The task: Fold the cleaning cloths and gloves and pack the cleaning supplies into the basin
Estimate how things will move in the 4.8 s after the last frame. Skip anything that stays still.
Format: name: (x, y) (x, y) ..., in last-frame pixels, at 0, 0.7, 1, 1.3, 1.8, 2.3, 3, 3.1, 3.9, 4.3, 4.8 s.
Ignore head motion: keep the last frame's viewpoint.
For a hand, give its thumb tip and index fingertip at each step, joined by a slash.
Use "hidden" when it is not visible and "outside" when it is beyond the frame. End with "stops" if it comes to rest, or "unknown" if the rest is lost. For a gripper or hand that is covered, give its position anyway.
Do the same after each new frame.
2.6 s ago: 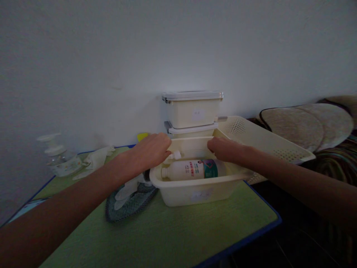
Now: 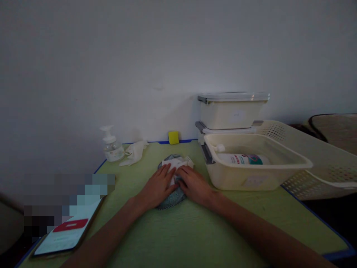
white rubber glove: (177, 164) (156, 156) (147, 153) (145, 152) (149, 155) stops
yellow and green sponge: (173, 137) (173, 137) (173, 137) (173, 137) (173, 137) (173, 137) (173, 139) (173, 140) (175, 166) (177, 168) (181, 174)
left hand: (177, 184)/(176, 169) (148, 155)/(146, 154) (142, 151)/(138, 150) (139, 150)/(135, 149) (157, 168)/(154, 159) (169, 139)/(166, 125) (173, 143)/(169, 134) (172, 143)/(169, 136) (178, 167)/(170, 167) (178, 170)/(172, 165) (172, 171)/(172, 161)
right hand: (181, 181)/(175, 177) (177, 190)/(176, 194) (178, 190)/(176, 194) (178, 191)/(177, 195) (176, 193)/(174, 193) (176, 193)/(174, 191) (175, 195)/(175, 191) (175, 194)/(175, 190) (175, 185)/(180, 180) (181, 171)/(188, 173) (185, 172)/(190, 172)

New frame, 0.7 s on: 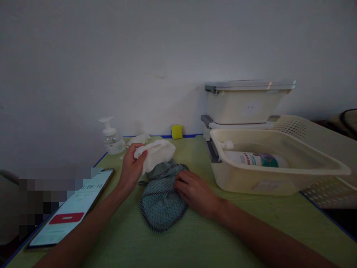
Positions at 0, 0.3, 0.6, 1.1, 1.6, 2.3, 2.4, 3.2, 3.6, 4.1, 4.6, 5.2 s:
white rubber glove: (156, 152) (146, 148) (144, 147) (150, 150) stops
yellow and green sponge: (177, 132) (177, 132) (177, 132) (177, 132) (177, 132) (176, 133) (177, 134) (176, 163) (178, 166) (182, 172) (184, 172) (180, 172)
left hand: (148, 150)/(145, 149) (140, 145)/(137, 144) (137, 144)/(133, 143) (158, 164)/(155, 154) (171, 133)/(168, 117) (176, 138)/(172, 128) (175, 138)/(173, 130) (179, 165)/(171, 164) (179, 168)/(173, 162) (173, 169)/(173, 158) (182, 181)/(177, 158) (183, 179)/(171, 163)
right hand: (178, 189)/(176, 193) (178, 189)/(177, 193) (179, 190)/(177, 194) (177, 192)/(175, 191) (176, 192)/(175, 190) (175, 194)/(175, 189) (175, 193)/(175, 189) (176, 184)/(181, 179) (182, 170)/(190, 171) (187, 170)/(193, 171) (189, 170)/(195, 172) (186, 173)/(191, 169)

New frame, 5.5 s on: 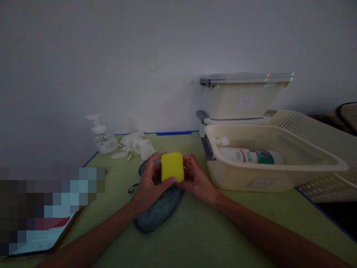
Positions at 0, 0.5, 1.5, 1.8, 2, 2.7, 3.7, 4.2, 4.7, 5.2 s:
left hand: (176, 176)/(162, 157) (175, 176)/(164, 160) (167, 171)/(168, 155) (166, 166)/(163, 154) (166, 165)/(164, 156) (169, 168)/(167, 155) (176, 180)/(166, 151) stops
right hand: (174, 184)/(182, 165) (182, 178)/(177, 162) (174, 182)/(173, 159) (177, 179)/(180, 159) (178, 179)/(181, 160) (178, 177)/(181, 158) (177, 178)/(182, 158) (177, 178)/(181, 158) (180, 180)/(179, 159) (182, 182)/(172, 162)

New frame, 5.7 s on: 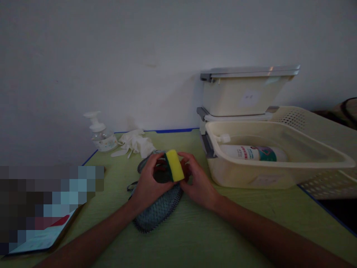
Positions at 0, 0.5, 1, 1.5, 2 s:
right hand: (183, 180)/(176, 156) (183, 180)/(174, 158) (185, 177)/(176, 161) (185, 177)/(177, 167) (187, 172)/(183, 163)

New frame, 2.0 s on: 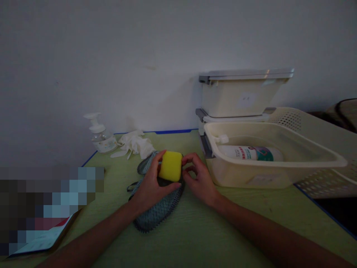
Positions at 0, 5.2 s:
yellow and green sponge: (171, 166) (275, 176)

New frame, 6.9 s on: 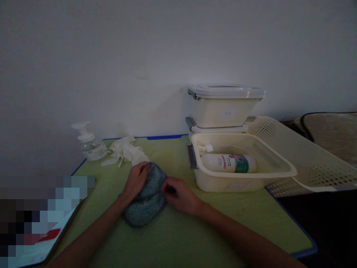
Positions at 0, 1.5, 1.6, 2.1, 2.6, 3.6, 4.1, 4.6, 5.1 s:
blue-green cleaning cloth: (146, 195) (135, 201) (147, 220) (146, 237) (141, 251) (97, 249) hidden outside (151, 223)
left hand: (151, 162)/(152, 169) (127, 164)/(135, 165) (130, 182)/(145, 181) (155, 172)/(157, 179) (153, 206)/(169, 175) (55, 176)/(57, 171) unknown
right hand: (169, 195)/(163, 194) (179, 180)/(169, 166) (175, 179)/(168, 167) (178, 196)/(161, 176) (172, 208)/(152, 201) (176, 160)/(171, 163) (206, 200)/(198, 209) (188, 264)/(175, 249) (153, 194)/(156, 173)

